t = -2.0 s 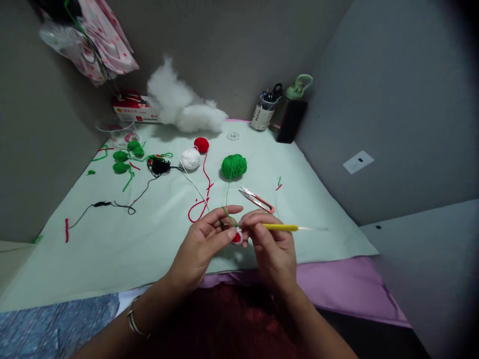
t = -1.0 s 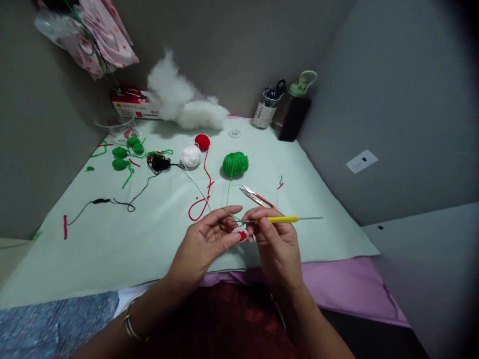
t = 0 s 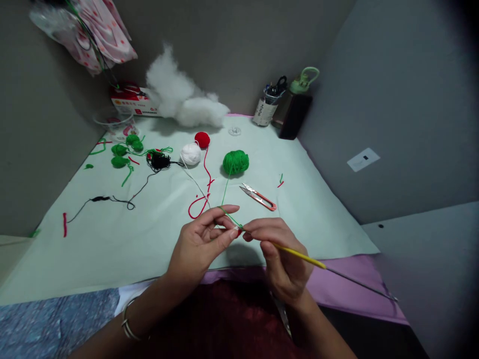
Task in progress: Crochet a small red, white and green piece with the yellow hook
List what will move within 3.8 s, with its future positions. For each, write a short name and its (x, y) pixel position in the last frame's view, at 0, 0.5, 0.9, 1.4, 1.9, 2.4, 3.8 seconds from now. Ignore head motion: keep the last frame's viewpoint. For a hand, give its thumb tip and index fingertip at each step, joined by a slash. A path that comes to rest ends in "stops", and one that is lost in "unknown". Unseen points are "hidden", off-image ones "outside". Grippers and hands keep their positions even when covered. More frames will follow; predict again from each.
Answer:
yellow crochet hook: (296, 254) (282, 228) (279, 225) (271, 223) (267, 217) (269, 217) (263, 266)
small red, white and green crochet piece: (238, 232) (249, 231) (249, 232) (252, 237) (255, 234) (255, 237) (231, 230)
left hand: (241, 227)/(239, 210) (232, 220)/(238, 207) (242, 224)/(250, 209) (248, 233)/(247, 207) (254, 239)/(252, 213) (243, 231)/(246, 207) (232, 219)/(230, 199)
right hand: (261, 241)/(247, 236) (259, 224)/(250, 225) (259, 224)/(248, 225) (258, 225)/(251, 225) (262, 220)/(255, 222) (261, 221)/(255, 224) (240, 241)/(235, 228)

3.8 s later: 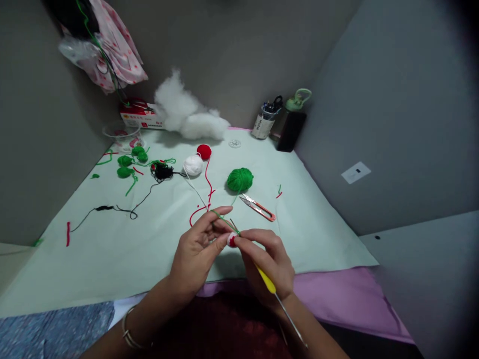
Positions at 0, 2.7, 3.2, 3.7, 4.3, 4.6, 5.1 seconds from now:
yellow crochet hook: (263, 276) hidden hidden (214, 227) (221, 228) (214, 234) (229, 233)
small red, white and green crochet piece: (233, 240) hidden hidden (214, 216) (213, 215) stops
right hand: (241, 252)/(237, 239) (288, 140)/(298, 127) (286, 142)/(295, 129) (284, 134)/(290, 131) (229, 232)/(203, 224) (244, 199)/(231, 181) (216, 228)/(204, 210)

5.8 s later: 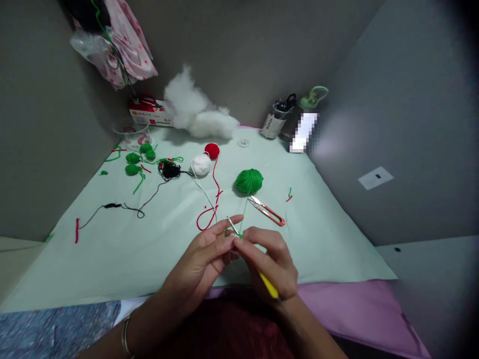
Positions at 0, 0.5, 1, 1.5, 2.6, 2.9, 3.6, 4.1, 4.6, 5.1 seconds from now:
yellow crochet hook: (263, 276) (275, 247) (273, 244) (286, 234) (281, 238) (282, 233) (283, 274) (278, 293) (259, 297) (281, 249)
small red, white and green crochet piece: (237, 240) (233, 245) (231, 248) (233, 251) (250, 245) (252, 244) (238, 247) stops
left hand: (238, 235)/(242, 217) (238, 243)/(236, 217) (236, 241)/(232, 215) (235, 243)/(238, 224) (230, 220)/(248, 214) (236, 223)/(246, 214) (228, 232)/(231, 224) (239, 242)/(235, 217) (239, 248)/(241, 220) (238, 246)/(239, 224)
right hand: (246, 252)/(241, 238) (246, 240)/(235, 236) (250, 236)/(240, 234) (267, 234)/(254, 239) (261, 234)/(251, 234) (265, 231)/(255, 232) (250, 252)/(240, 245) (248, 257)/(236, 244) (241, 264)/(231, 253) (252, 240)/(242, 238)

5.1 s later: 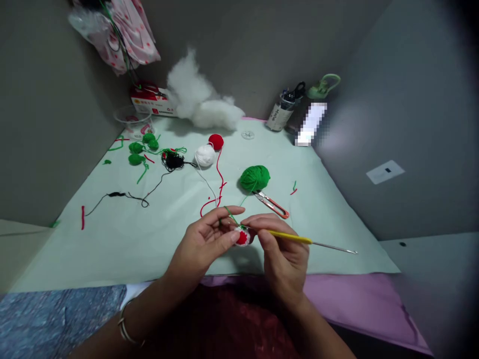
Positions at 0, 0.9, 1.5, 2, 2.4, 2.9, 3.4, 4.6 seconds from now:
yellow crochet hook: (288, 237) (290, 222) (268, 287) (285, 237) (294, 226) (278, 228) (283, 217) (285, 216)
small red, white and green crochet piece: (242, 237) (240, 235) (236, 236) (241, 234) (231, 226) (241, 229) (239, 234) (251, 233)
left hand: (244, 234)/(245, 213) (244, 233)/(243, 215) (242, 231)/(238, 204) (245, 230)/(244, 206) (235, 219)/(238, 210) (245, 229)/(241, 206) (242, 228)/(244, 213) (239, 209)/(262, 208)
right hand: (257, 229)/(249, 226) (271, 221)/(258, 225) (243, 251)/(232, 238) (255, 226)/(246, 224) (266, 221)/(256, 219) (254, 222)/(246, 220) (272, 215)/(261, 221) (270, 218)/(259, 221)

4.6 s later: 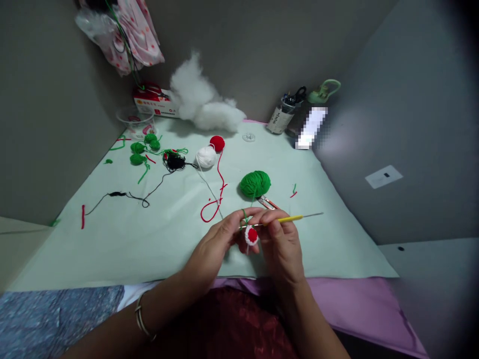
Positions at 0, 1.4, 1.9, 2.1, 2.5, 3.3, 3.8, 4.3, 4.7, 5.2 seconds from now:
yellow crochet hook: (286, 219) (253, 193) (256, 196) (256, 197) (252, 190) (277, 226) (271, 229) (284, 239) (283, 238) (285, 249)
small red, white and green crochet piece: (252, 235) (222, 208) (224, 211) (223, 211) (219, 207) (246, 244) (237, 250) (238, 238) (236, 236) (236, 230)
left hand: (241, 211)/(263, 211) (225, 192)/(227, 199) (228, 193)/(230, 203) (228, 194)/(229, 204) (223, 190)/(226, 198) (240, 235)/(250, 220) (232, 220)/(249, 223) (226, 231)/(248, 225) (223, 228)/(226, 214) (232, 221)/(233, 210)

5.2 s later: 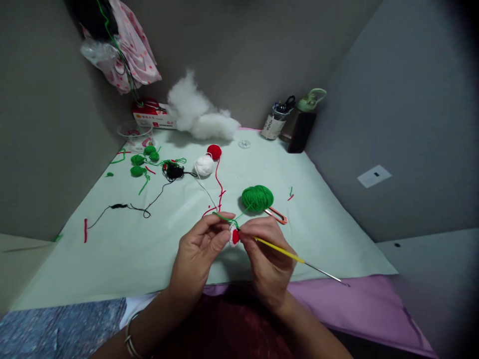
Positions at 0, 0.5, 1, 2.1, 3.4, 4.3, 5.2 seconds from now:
yellow crochet hook: (281, 250) (279, 263) (275, 259) (280, 267) (291, 238) (284, 244) (294, 250)
left hand: (231, 227)/(232, 216) (235, 230)/(233, 213) (237, 232)/(232, 206) (224, 232)/(234, 216) (239, 236)/(240, 214) (241, 236)/(239, 212) (237, 235)/(228, 205)
right hand: (241, 231)/(239, 231) (241, 240)/(236, 234) (246, 238)/(237, 231) (247, 244)/(237, 239) (264, 238)/(257, 237) (250, 237)/(244, 234) (260, 245)/(250, 241)

